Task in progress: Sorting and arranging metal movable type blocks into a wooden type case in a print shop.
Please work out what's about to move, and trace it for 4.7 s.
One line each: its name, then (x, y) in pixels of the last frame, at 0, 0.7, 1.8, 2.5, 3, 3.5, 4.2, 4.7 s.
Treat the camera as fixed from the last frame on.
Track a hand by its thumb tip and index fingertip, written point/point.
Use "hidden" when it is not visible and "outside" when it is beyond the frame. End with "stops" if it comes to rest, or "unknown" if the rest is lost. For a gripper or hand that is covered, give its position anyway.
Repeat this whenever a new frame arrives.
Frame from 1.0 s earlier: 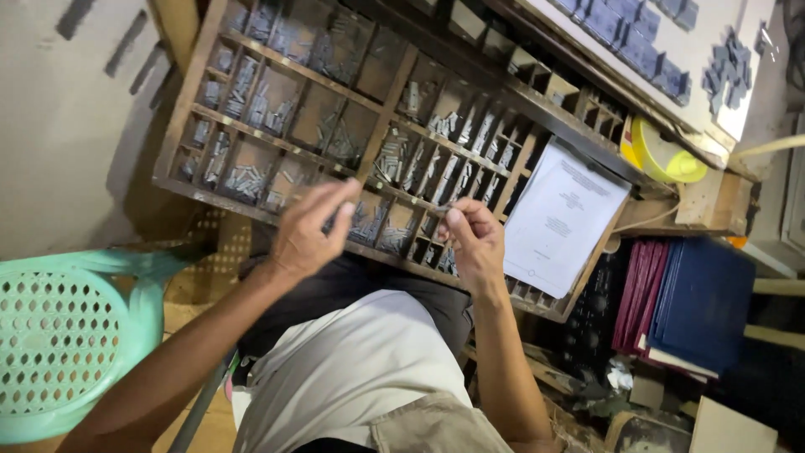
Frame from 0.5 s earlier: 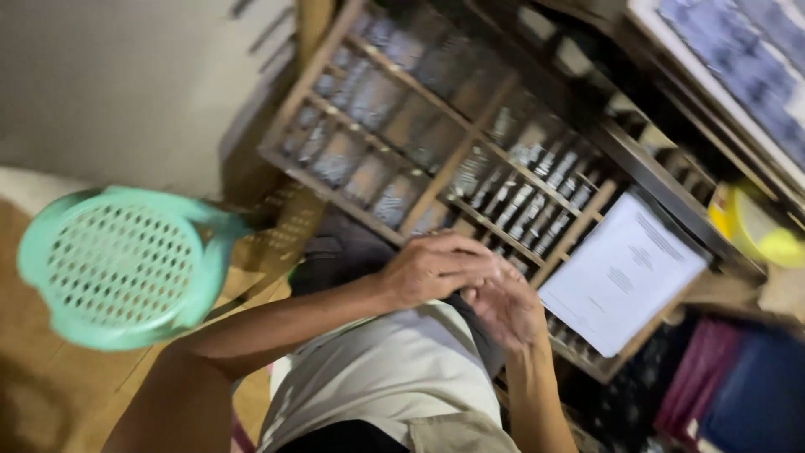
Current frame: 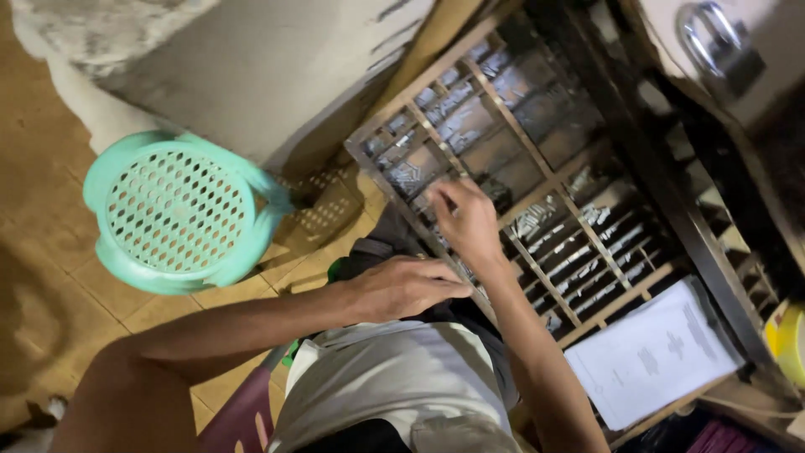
small metal type piece: hidden hidden (415, 173) (436, 227) (430, 227) hidden hidden hidden
left hand: (450, 285)/(477, 288) (380, 203)/(389, 193) (368, 186)/(371, 172) (413, 239)/(417, 214) (418, 240)/(429, 223) (438, 239)/(452, 238) (445, 246)/(460, 240) (442, 253)/(449, 240)
right hand: (429, 196)/(431, 191) (389, 171)/(387, 174) (424, 179)/(431, 157) (453, 226)/(465, 207) (450, 227)/(456, 217) (540, 269)/(540, 256) (542, 246)/(548, 242) (556, 238)/(558, 239)

